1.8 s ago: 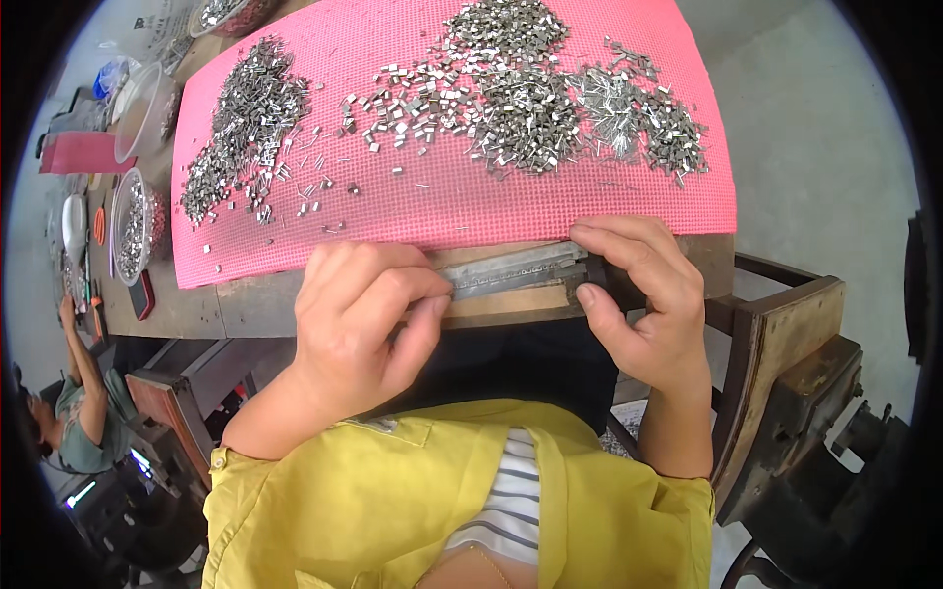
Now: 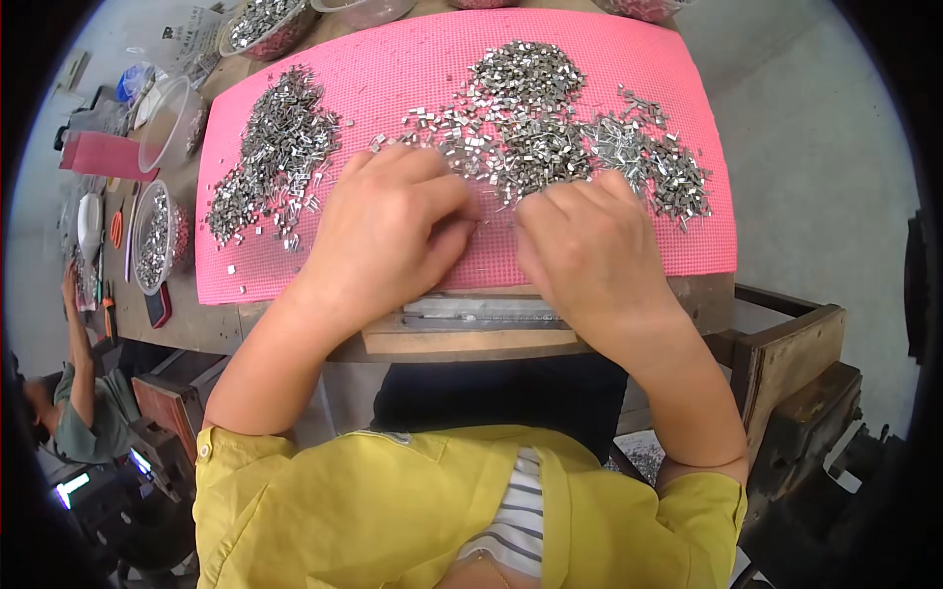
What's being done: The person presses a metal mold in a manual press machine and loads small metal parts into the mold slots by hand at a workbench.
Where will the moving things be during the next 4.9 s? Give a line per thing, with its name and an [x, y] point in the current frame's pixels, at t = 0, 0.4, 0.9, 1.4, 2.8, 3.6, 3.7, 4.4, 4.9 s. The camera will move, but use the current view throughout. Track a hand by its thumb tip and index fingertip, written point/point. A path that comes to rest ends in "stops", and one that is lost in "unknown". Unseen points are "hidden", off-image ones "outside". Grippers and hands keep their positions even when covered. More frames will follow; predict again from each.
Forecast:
left hand: [458, 223]/[463, 213] [471, 228]/[482, 212] [460, 251]/[467, 238] [472, 255]/[469, 251] [404, 251]/[403, 214] [362, 231]/[359, 222] [368, 248]/[367, 238] [421, 289]/[425, 279] [460, 311]/[462, 307]
right hand: [527, 230]/[529, 230] [617, 245]/[609, 222] [585, 318]/[587, 310] [574, 321]/[577, 313] [539, 237]/[509, 222] [578, 317]/[579, 309] [574, 319]/[576, 310] [566, 321]/[567, 313] [560, 323]/[560, 314]

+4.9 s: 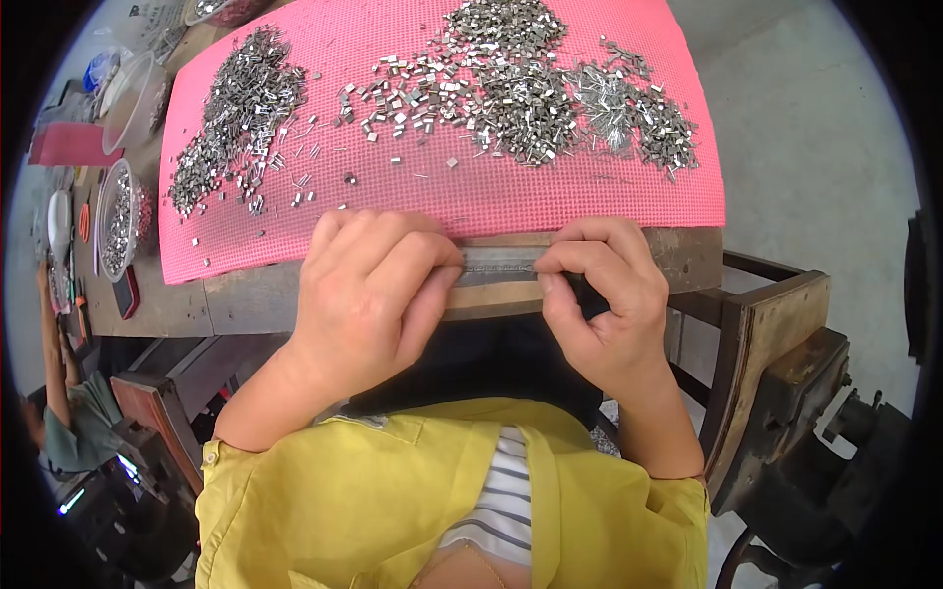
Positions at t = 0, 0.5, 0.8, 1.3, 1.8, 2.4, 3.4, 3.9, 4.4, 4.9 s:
left hand: [441, 267]/[443, 261] [434, 275]/[435, 241] [252, 203]/[246, 185] [269, 208]/[271, 191] [246, 215]/[240, 206] [255, 210]/[252, 206] [290, 247]/[274, 243] [279, 240]/[273, 233] [426, 280]/[434, 266] [455, 274]/[462, 260]
right hand: [549, 278]/[549, 266] [562, 282]/[560, 268] [546, 251]/[537, 235] [348, 211]/[336, 199] [298, 196]/[289, 188] [367, 188]/[337, 184] [342, 146]/[339, 138] [520, 252]/[510, 242] [527, 278]/[524, 268] [520, 275]/[515, 264]

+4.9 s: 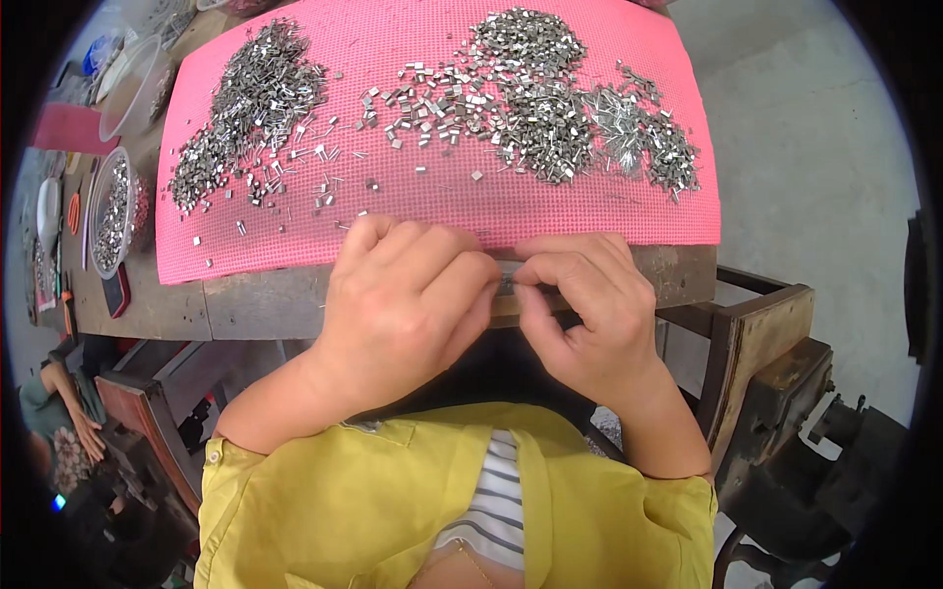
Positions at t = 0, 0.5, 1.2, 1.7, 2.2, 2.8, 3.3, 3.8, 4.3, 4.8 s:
left hand: [469, 283]/[478, 270] [474, 295]/[488, 274] [288, 171]/[284, 168] [289, 196]/[280, 190] [350, 253]/[345, 244] [363, 253]/[365, 240] [463, 286]/[472, 272] [478, 284]/[493, 273] [446, 267]/[458, 239] [245, 223]/[239, 209]
right hand: [531, 285]/[530, 275] [534, 297]/[528, 273] [370, 147]/[368, 144] [348, 117]/[356, 109] [349, 114]/[355, 111] [545, 237]/[546, 221] [545, 291]/[553, 280] [540, 285]/[549, 277] [557, 293]/[548, 272] [571, 255]/[558, 230]

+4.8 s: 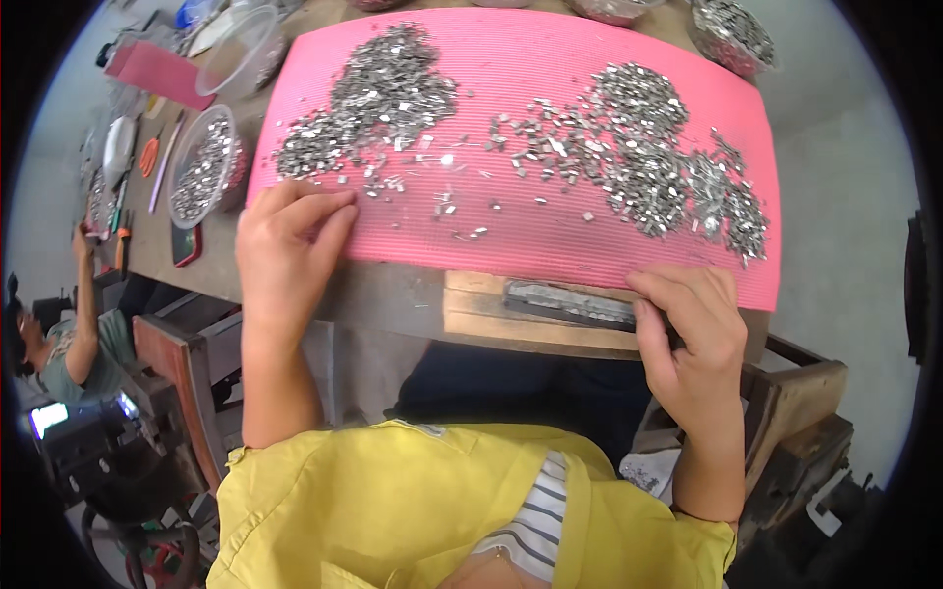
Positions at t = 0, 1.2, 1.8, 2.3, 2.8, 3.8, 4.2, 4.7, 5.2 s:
long gray slotted metal mold: [582, 305] [575, 312] [575, 312] [575, 312] [601, 316] [605, 315] [583, 315] stops
left hand: [344, 211]/[341, 196] [460, 232]/[467, 222] [497, 246]/[502, 238] [569, 312]/[587, 307] [568, 314]/[586, 306] [578, 305]/[600, 285] [651, 254]/[675, 251] [625, 259]/[644, 247] [627, 265]/[636, 256]
right hand: [646, 303]/[642, 280] [700, 259]/[706, 253] [683, 260]/[689, 257] [687, 310]/[698, 302] [628, 331]/[643, 322] [631, 335]/[646, 322] [691, 307]/[705, 296] [685, 266]/[698, 272] [691, 258]/[702, 273]

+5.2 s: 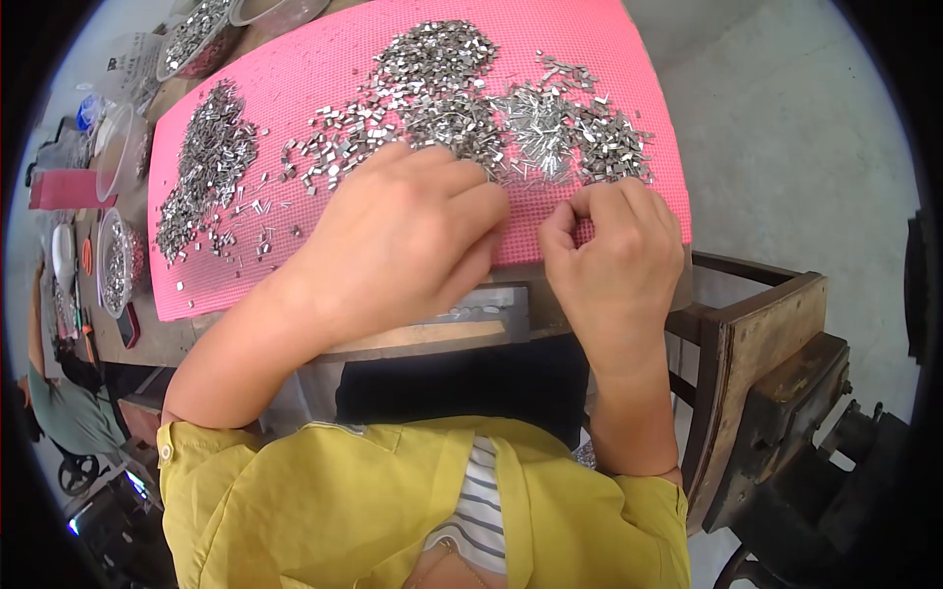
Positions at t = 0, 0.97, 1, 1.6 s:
left hand: [471, 242]/[477, 228] [437, 312]/[452, 303] [436, 314]/[454, 304] [437, 323]/[450, 294]
right hand: [568, 208]/[584, 222] [580, 209]/[590, 210] [576, 214]/[586, 213] [496, 304]/[501, 293]

